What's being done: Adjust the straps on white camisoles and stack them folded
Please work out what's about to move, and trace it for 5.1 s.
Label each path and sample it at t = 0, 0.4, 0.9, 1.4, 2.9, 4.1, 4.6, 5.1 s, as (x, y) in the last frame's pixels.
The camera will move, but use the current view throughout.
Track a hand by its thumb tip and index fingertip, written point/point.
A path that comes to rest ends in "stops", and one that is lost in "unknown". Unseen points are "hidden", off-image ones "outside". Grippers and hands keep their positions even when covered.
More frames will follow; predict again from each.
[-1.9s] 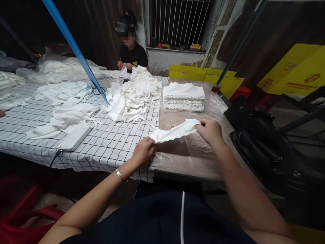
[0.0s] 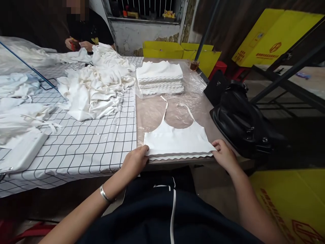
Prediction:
white scalloped camisole: (178, 142) (181, 143) (173, 145) (174, 150) (171, 149) (172, 151) stops
left hand: (143, 155)/(147, 153) (144, 154)/(151, 148) (150, 127)/(149, 130) (172, 159)/(172, 142) (162, 113)/(169, 112) (163, 139)/(161, 142) stops
right hand: (212, 150)/(212, 146) (216, 150)/(214, 150) (179, 125)/(182, 130) (156, 101)/(155, 102) (162, 144)/(157, 143) (164, 135)/(165, 136) stops

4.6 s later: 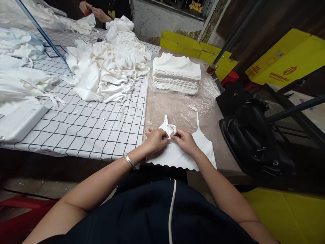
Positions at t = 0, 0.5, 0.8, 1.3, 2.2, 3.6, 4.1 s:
white scalloped camisole: (178, 154) (178, 154) (178, 154) (177, 153) (179, 150) (179, 147) (178, 146)
left hand: (168, 139)/(167, 142) (169, 139)/(166, 141) (169, 138)/(166, 141) (166, 139)/(164, 138) (169, 173)/(173, 151) (166, 112)/(166, 113) (162, 108)/(164, 109)
right hand: (172, 136)/(171, 137) (172, 136)/(172, 136) (172, 137)/(171, 137) (167, 125)/(170, 128) (156, 116)/(162, 114) (176, 113)/(177, 111) (167, 110)/(170, 111)

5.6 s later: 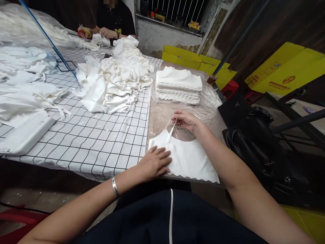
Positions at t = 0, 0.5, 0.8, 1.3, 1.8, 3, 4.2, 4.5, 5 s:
white scalloped camisole: (184, 159) (178, 160) (178, 161) (179, 161) (183, 158) (176, 155) stops
left hand: (169, 168)/(171, 160) (166, 147)/(163, 147) (166, 144)/(165, 147) (165, 145)/(165, 148) (170, 139)/(169, 143) (166, 127)/(167, 130) (176, 126)/(179, 128) (177, 126)/(179, 128) (177, 124)/(180, 126)
right hand: (174, 117)/(175, 114) (169, 141)/(173, 145) (166, 145)/(168, 144) (167, 143)/(168, 145) (183, 131)/(184, 132) (177, 130)/(180, 128) (177, 142)/(178, 138) (175, 132)/(178, 129) (173, 133)/(172, 131)

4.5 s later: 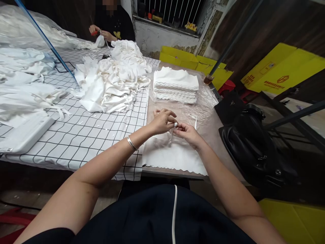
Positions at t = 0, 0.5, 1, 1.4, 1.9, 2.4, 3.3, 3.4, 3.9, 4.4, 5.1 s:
left hand: (174, 124)/(176, 126) (174, 122)/(177, 124) (165, 119)/(169, 118) (161, 145)/(158, 141) (163, 141)/(160, 143) (162, 140)/(159, 142) (161, 148)/(163, 141) (166, 163)/(169, 151) (167, 179)/(171, 160) (158, 164)/(157, 149) (191, 117)/(190, 116)
right hand: (172, 130)/(175, 127) (171, 130)/(169, 129) (170, 136)/(170, 137) (168, 131)/(171, 133) (160, 136)/(163, 138) (159, 136)/(162, 138) (163, 136)/(166, 136) (164, 130)/(168, 128) (161, 113)/(162, 110) (181, 130)/(181, 129) (184, 159)/(185, 153)

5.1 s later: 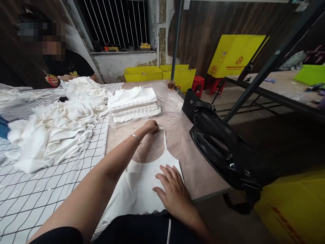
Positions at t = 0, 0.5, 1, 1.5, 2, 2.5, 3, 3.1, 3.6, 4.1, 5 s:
white scalloped camisole: (146, 182) (145, 186) (144, 193) (149, 187) (150, 183) (149, 186) (146, 191) (146, 191) (146, 188) (144, 185) (145, 192)
left hand: (158, 130)/(158, 129) (167, 128)/(167, 126) (187, 145)/(191, 140) (155, 154)/(162, 152) (158, 154)/(165, 148) (161, 152)/(164, 152) (182, 169)/(187, 162) (181, 162)/(184, 162) (169, 139)/(172, 138) (163, 168)/(158, 167) (155, 173)/(153, 174)
right hand: (155, 187)/(155, 178) (171, 147)/(171, 148) (179, 153)/(181, 154) (178, 162)/(176, 161) (164, 152)/(165, 152) (179, 178)/(181, 170) (179, 173)/(182, 162) (179, 173)/(182, 161) (172, 171)/(174, 171) (169, 163)/(173, 158) (154, 169)/(159, 168)

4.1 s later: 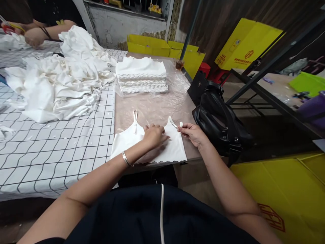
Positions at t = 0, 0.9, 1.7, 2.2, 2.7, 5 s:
white scalloped camisole: (151, 146) (151, 151) (150, 152) (148, 145) (148, 146) (136, 65)
left hand: (168, 135)/(163, 135) (161, 139)/(158, 140) (161, 138)/(159, 140) (169, 171)/(171, 153) (123, 148)/(121, 147) (56, 70)/(43, 72)
right hand: (177, 129)/(178, 128) (162, 133)/(165, 134) (161, 136)/(163, 137) (167, 114)/(172, 111) (174, 119)/(182, 120) unknown

